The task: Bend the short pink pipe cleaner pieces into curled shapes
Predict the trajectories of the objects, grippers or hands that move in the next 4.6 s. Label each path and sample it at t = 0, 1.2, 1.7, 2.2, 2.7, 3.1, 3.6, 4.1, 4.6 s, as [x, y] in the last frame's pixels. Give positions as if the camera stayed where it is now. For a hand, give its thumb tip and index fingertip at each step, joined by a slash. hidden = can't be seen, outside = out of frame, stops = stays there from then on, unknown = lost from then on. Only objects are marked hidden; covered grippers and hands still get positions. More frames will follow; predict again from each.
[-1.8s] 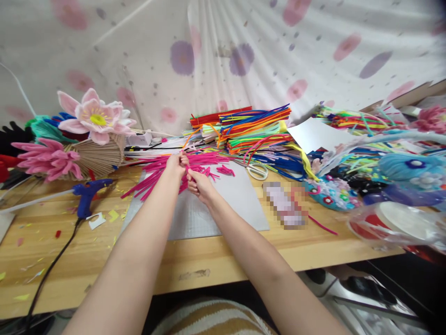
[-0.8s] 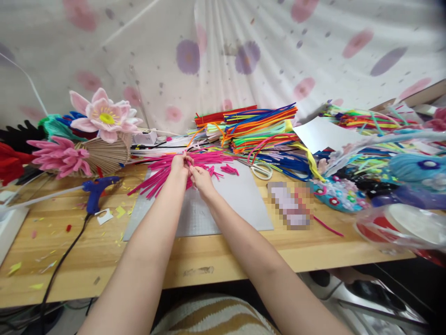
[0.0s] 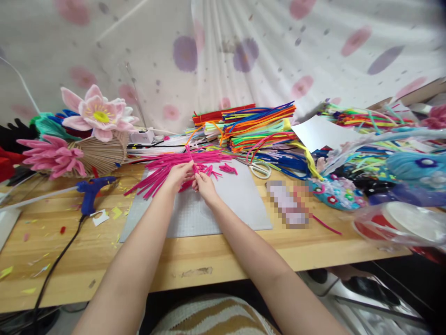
bundle of short pink pipe cleaner pieces: [193, 168] [191, 180] [194, 181] [194, 182] [191, 182] [190, 184] [202, 189] [198, 188] [199, 186]
left hand: [195, 161]/[197, 165] [191, 172]/[191, 172] [194, 175]/[195, 175] [193, 175]/[195, 174] [190, 175]/[192, 174] [191, 175]/[194, 176] [205, 183]/[208, 185] [200, 182]/[202, 183] [199, 181]/[201, 182]
right hand: [195, 174]/[194, 180] [194, 187]/[196, 185] [198, 185]/[201, 184] [195, 189]/[198, 191] [192, 190]/[199, 198] [195, 198]/[201, 200] [205, 177]/[209, 179] [201, 183]/[203, 182] [201, 183]/[204, 183]

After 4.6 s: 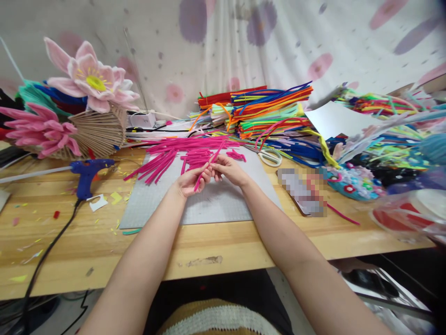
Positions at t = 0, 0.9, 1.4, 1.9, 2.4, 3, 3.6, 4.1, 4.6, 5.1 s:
bundle of short pink pipe cleaner pieces: [206, 169] [209, 164] [206, 171] [198, 172] [203, 167] [197, 169] [196, 171] [194, 164] [205, 165] [200, 165]
left hand: [205, 165]/[208, 166] [211, 169]/[210, 173] [207, 163]/[210, 165] [203, 164]/[202, 165] [202, 167]/[201, 170] [198, 160]/[196, 158] [197, 160]/[196, 156] [186, 156]/[190, 154] [205, 166]/[209, 170] [197, 158]/[199, 159]
right hand: [209, 165]/[211, 167] [208, 164]/[212, 167] [212, 153]/[214, 140] [202, 159]/[207, 164] [205, 163]/[205, 166] [199, 161]/[199, 165] [191, 169]/[192, 171] [202, 163]/[203, 168] [204, 159]/[202, 163] [204, 160]/[204, 167]

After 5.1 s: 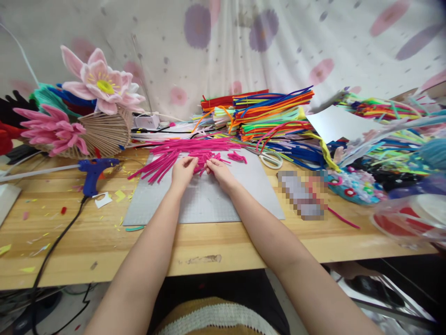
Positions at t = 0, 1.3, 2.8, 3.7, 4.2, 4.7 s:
bundle of short pink pipe cleaner pieces: [201, 166] [200, 168] [209, 172] stops
left hand: [199, 159]/[201, 160] [201, 161]/[197, 165] [214, 169]/[214, 171] [214, 171]/[210, 172] [213, 172]/[211, 172] [215, 171]/[215, 172]
right hand: [206, 161]/[206, 167] [200, 168]/[202, 176] [207, 166]/[210, 170] stops

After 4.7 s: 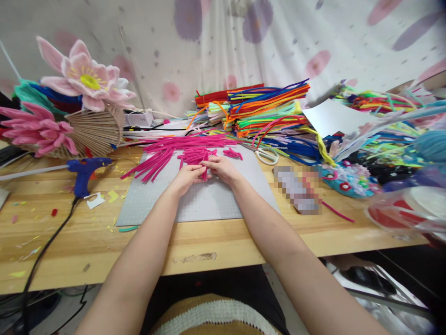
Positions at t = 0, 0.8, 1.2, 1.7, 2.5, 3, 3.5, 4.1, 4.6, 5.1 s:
bundle of short pink pipe cleaner pieces: [205, 169] [205, 168] [204, 164] [203, 163] [202, 162] [206, 162] stops
left hand: [210, 168]/[210, 170] [207, 168]/[210, 170] [210, 169]/[209, 170] [209, 170]/[200, 165] [208, 165]/[206, 170] [207, 165]/[197, 158] [203, 164]/[200, 160] [206, 162]/[207, 162] [205, 164]/[207, 165] [206, 162]/[206, 165]
right hand: [202, 164]/[206, 168] [201, 162]/[212, 167] [201, 165]/[205, 169] [201, 160]/[210, 166] [201, 162]/[204, 167] [202, 161]/[212, 165] [200, 158]/[205, 162] [202, 153]/[207, 160] [200, 157]/[206, 162] [201, 157]/[208, 164]

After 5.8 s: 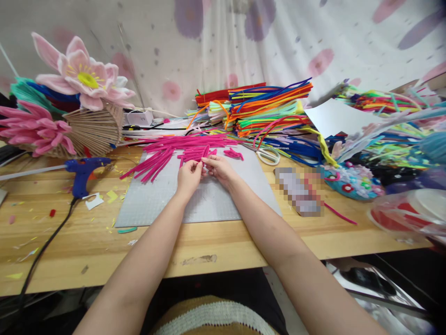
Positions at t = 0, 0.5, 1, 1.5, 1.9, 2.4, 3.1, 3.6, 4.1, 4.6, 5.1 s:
left hand: [204, 162]/[203, 167] [203, 160]/[201, 166] [200, 165]/[202, 164] [205, 164]/[204, 163] [207, 168]/[207, 170] [206, 167]/[203, 169] [210, 168]/[210, 169] [210, 168]/[209, 171] [210, 167]/[208, 169] [208, 167]/[203, 171] [213, 169]/[208, 173]

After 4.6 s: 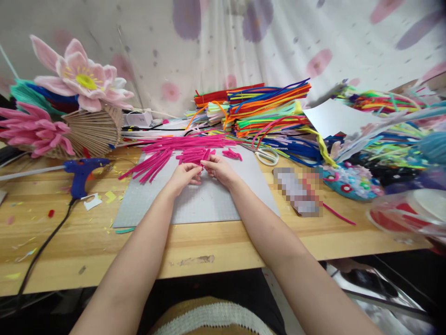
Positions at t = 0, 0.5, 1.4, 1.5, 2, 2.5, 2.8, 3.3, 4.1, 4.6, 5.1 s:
left hand: [206, 168]/[202, 171] [211, 169]/[206, 173] [199, 161]/[197, 164] [196, 159]/[194, 160] [201, 164]/[196, 163] [196, 165]/[197, 160] stops
right hand: [200, 162]/[206, 163] [200, 159]/[207, 164] [198, 162]/[202, 165] [196, 166]/[200, 168] [198, 167]/[200, 168] [198, 165]/[200, 166] [198, 168]/[199, 169] stops

